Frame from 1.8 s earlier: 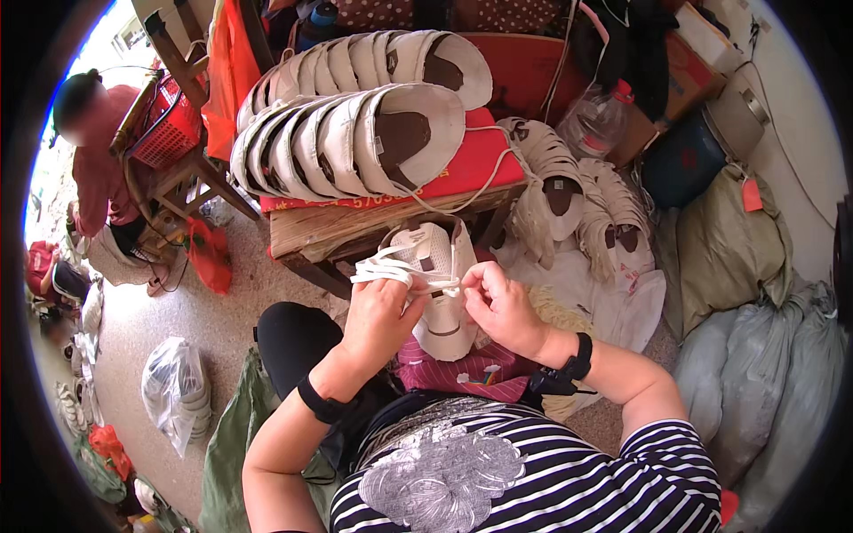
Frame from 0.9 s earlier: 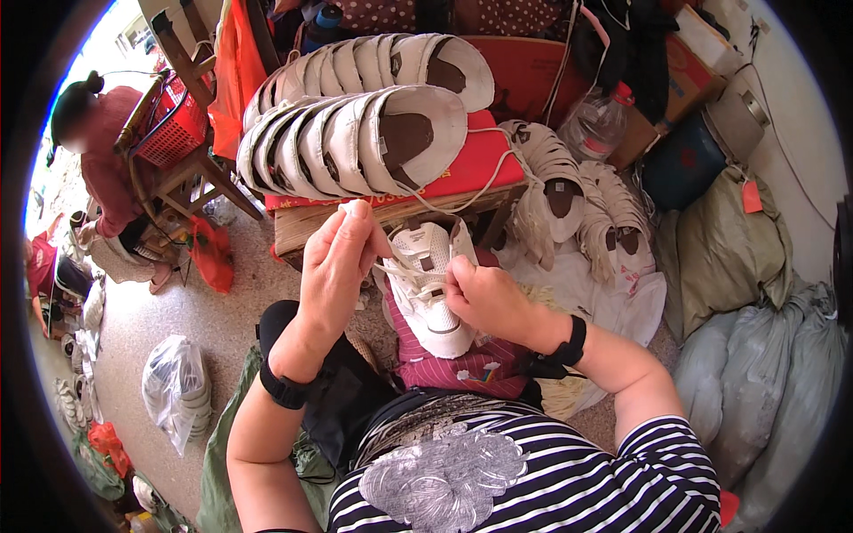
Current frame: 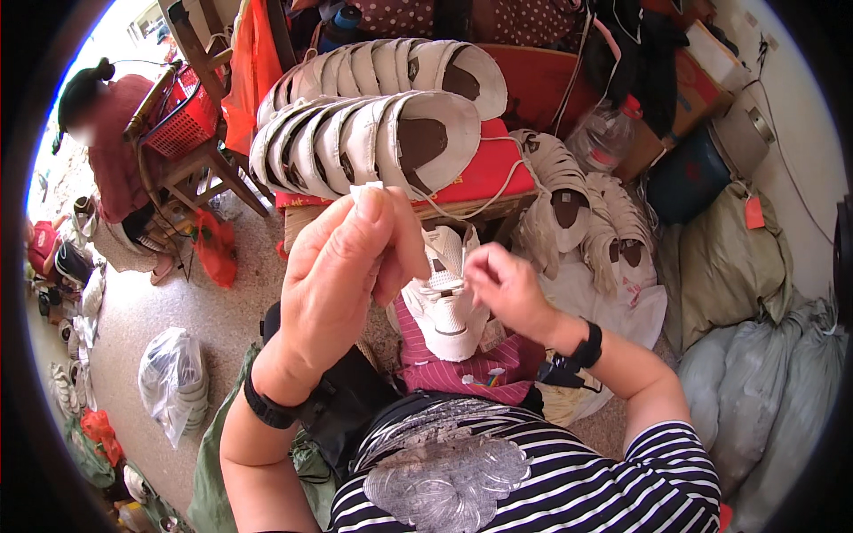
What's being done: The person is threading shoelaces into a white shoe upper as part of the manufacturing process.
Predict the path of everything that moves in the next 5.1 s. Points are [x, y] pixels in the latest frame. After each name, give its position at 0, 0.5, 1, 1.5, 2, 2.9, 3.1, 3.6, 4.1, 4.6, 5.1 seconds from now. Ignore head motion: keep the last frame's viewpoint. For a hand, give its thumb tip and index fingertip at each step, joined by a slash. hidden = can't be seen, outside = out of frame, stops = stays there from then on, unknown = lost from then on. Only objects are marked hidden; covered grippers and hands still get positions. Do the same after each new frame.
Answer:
white shoelace: [437, 285] [382, 255] [434, 276] [439, 279] [435, 282] [438, 289] [435, 285] [440, 290] [416, 287] [414, 287] [421, 286]
left hand: [371, 192]/[396, 272] [261, 220]/[281, 213] [182, 263]/[192, 252] [247, 268]/[256, 253] [387, 271]/[403, 279] [409, 272]/[402, 254] [404, 293]/[404, 276] [449, 256]/[445, 268] [364, 263]/[375, 263] [379, 276]/[391, 277] [392, 284]/[394, 279]
right hand: [468, 280]/[468, 275] [433, 242]/[430, 247] [564, 201]/[558, 190] [618, 253]/[612, 243] [467, 270]/[471, 267] [466, 262]/[458, 254] [475, 271]/[468, 260] [428, 269]/[434, 269] [455, 258]/[450, 250] [443, 265]/[436, 249] [402, 245]/[397, 237]

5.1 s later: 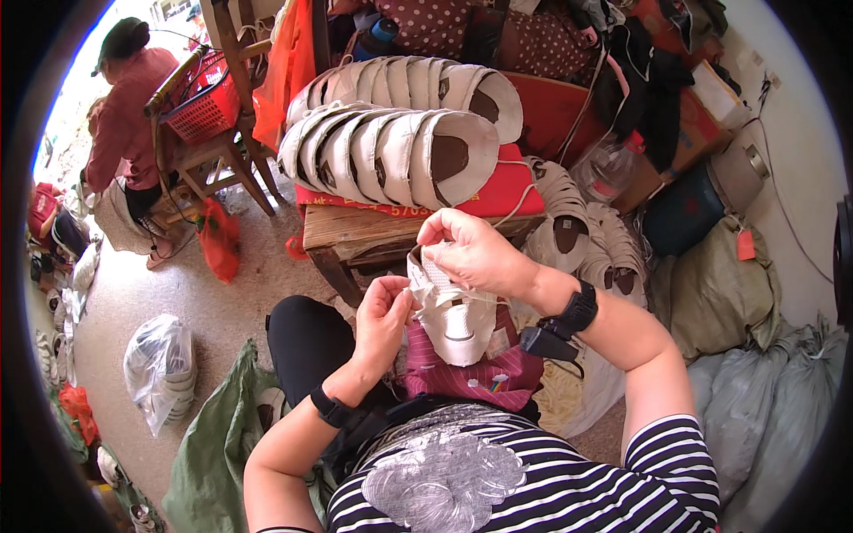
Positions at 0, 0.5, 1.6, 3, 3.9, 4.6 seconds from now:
white shoe upper: [454, 308] [469, 295] [464, 306] [458, 306] stops
white shoelace: [437, 292] [470, 289] [460, 293] [447, 288] [440, 286] [452, 279]
left hand: [408, 288]/[409, 285] [441, 287]/[438, 282] [440, 280]/[438, 272] [417, 299]/[413, 287] [387, 270]/[385, 266] [380, 254]/[382, 275]
right hand: [426, 250]/[421, 242] [424, 389]/[410, 384] [465, 274]/[475, 270] [482, 294]/[491, 284] [472, 272]/[472, 260] [525, 255]/[528, 251]

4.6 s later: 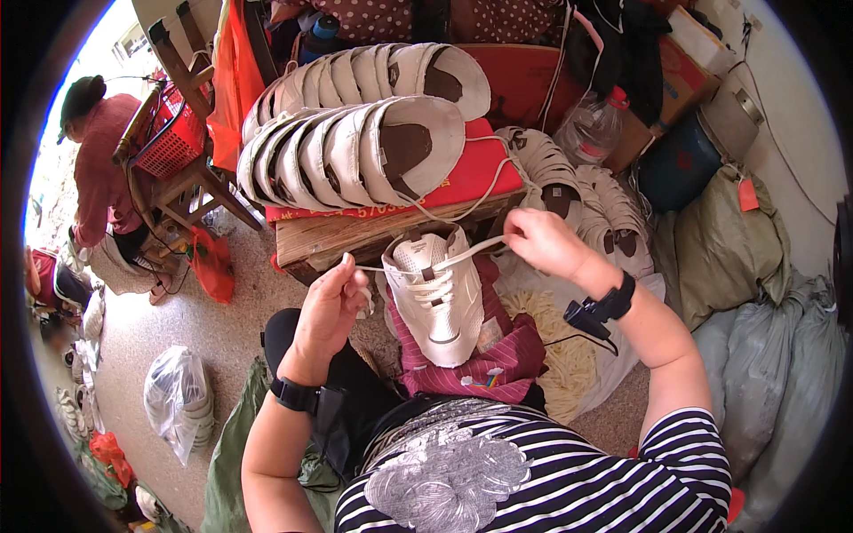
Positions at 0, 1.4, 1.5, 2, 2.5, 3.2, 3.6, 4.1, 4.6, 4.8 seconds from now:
left hand: [351, 262]/[357, 282] [244, 284]/[250, 270] [229, 292]/[232, 279] [195, 313]/[198, 298] [338, 277]/[338, 260] [396, 291]/[389, 295] [390, 284]/[399, 265] [403, 278]/[397, 277] [377, 215]/[385, 223] [418, 245]/[422, 237]
right hand: [505, 237]/[508, 232] [468, 285]/[469, 289] [485, 271]/[485, 269] [572, 207]/[566, 205] [532, 240]/[525, 234] [459, 274]/[456, 260] [454, 255]/[451, 248] [441, 265]/[450, 264] [398, 224]/[397, 242] [407, 218]/[413, 222]

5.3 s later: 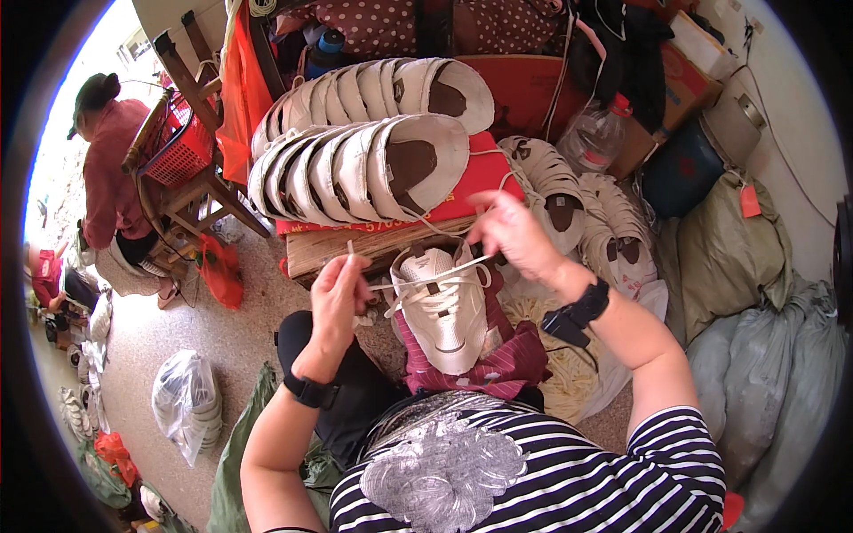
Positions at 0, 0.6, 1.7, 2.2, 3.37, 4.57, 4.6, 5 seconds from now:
white shoe upper: [444, 310] [444, 310] [449, 309] [450, 315] [463, 405] stops
white shoelace: [432, 282] [432, 286] [429, 288] [417, 299] [439, 286] hidden hidden hidden
left hand: [354, 258]/[366, 263] [390, 289]/[395, 296] [391, 286]/[377, 276] [387, 280]/[383, 281] [403, 348]/[394, 335] [361, 315]/[372, 283] [361, 314]/[372, 282] [363, 318]/[384, 285]
right hand: [482, 220]/[471, 207] [469, 265]/[472, 258] [451, 274]/[444, 268] [430, 271]/[439, 268] [452, 260]/[448, 265] [467, 168]/[475, 158] [464, 173]/[470, 161] [425, 227]/[412, 205]

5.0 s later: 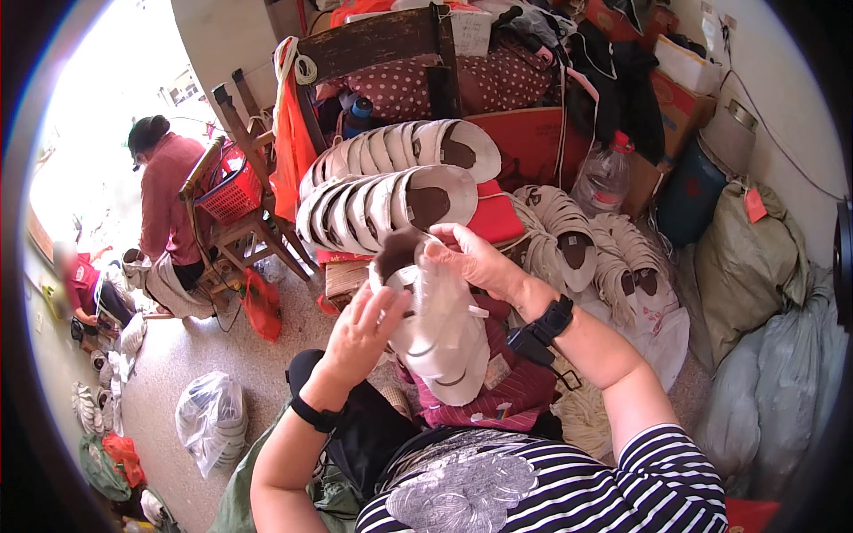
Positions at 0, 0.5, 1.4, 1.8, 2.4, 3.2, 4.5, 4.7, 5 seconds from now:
white shoe upper: [429, 306] [451, 329] [443, 331] [438, 334] [455, 328] stops
white shoelace: hidden hidden hidden [549, 359] [527, 322] [526, 336] [461, 345] stops
left hand: [385, 327]/[403, 296] [417, 300]/[397, 264] [412, 298]/[401, 278] [408, 303]/[396, 280] [462, 330]/[459, 288] [482, 404]/[490, 419] [456, 345]/[446, 323] stops
right hand: [433, 245]/[429, 237] [446, 280]/[449, 243] [560, 370]/[560, 370] [547, 361]/[554, 356] [524, 305]/[525, 302] [565, 230]/[556, 226] [477, 317]/[476, 315] stops

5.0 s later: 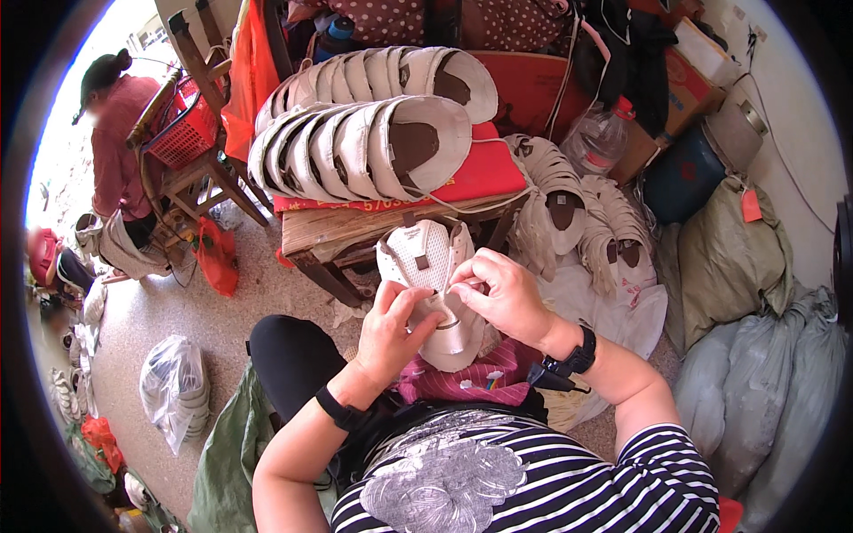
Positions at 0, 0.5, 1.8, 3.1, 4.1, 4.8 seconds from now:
white shoelace: [446, 318] [446, 318] [435, 309] [505, 301] [440, 294] [423, 300]
left hand: [439, 319]/[429, 293] [438, 320]/[428, 294] [413, 304]/[416, 293] [404, 300]/[409, 296] [410, 305]/[411, 320] [409, 306]/[407, 283]
right hand: [461, 288]/[466, 283] [448, 294]/[453, 285] [440, 289]/[446, 281] [626, 316]/[620, 316] [456, 286]/[464, 304] [450, 281]/[426, 259]

